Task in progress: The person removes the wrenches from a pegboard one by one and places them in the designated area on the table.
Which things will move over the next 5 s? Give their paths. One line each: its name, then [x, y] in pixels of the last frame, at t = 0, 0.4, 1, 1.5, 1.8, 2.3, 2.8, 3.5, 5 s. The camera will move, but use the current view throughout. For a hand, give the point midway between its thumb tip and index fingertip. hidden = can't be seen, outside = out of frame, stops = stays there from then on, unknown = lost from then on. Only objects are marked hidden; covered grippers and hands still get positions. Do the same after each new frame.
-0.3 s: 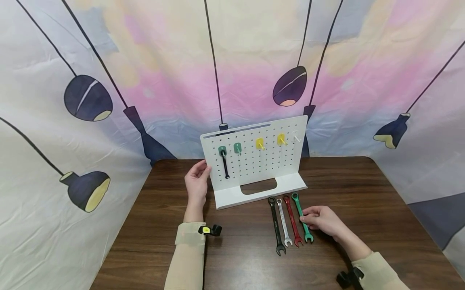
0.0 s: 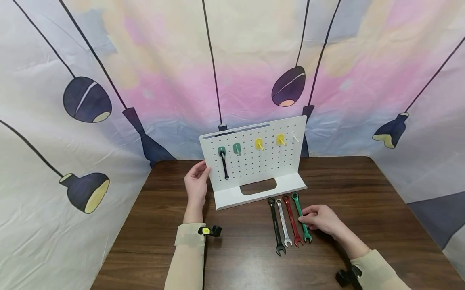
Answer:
right hand: [296, 218] [295, 219] [297, 218] [297, 219] [297, 220] [297, 219] [297, 218] [293, 209] [253, 186]

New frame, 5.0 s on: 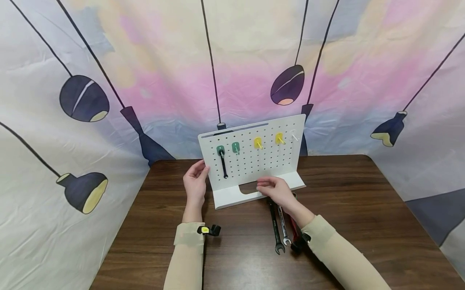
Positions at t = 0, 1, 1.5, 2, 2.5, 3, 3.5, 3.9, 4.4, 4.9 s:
purple wrench: [224, 164] [224, 164] [222, 165] [220, 165] [220, 166] [223, 169] [228, 174] stops
right hand: [252, 185] [225, 170] [217, 169] [215, 168] [213, 167] [216, 169] [220, 175] [222, 181] stops

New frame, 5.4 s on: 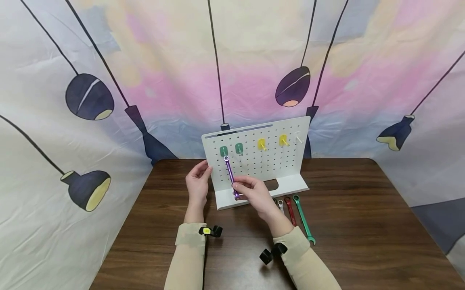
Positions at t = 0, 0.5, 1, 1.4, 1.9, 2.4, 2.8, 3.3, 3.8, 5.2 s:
purple wrench: [232, 178] [232, 178] [232, 177] [232, 177] [232, 176] [234, 175] [243, 179] [258, 190] [284, 201] [313, 217]
right hand: [227, 183] [227, 183] [227, 183] [227, 182] [227, 181] [229, 181] [236, 186] [252, 195] [278, 203] [308, 219]

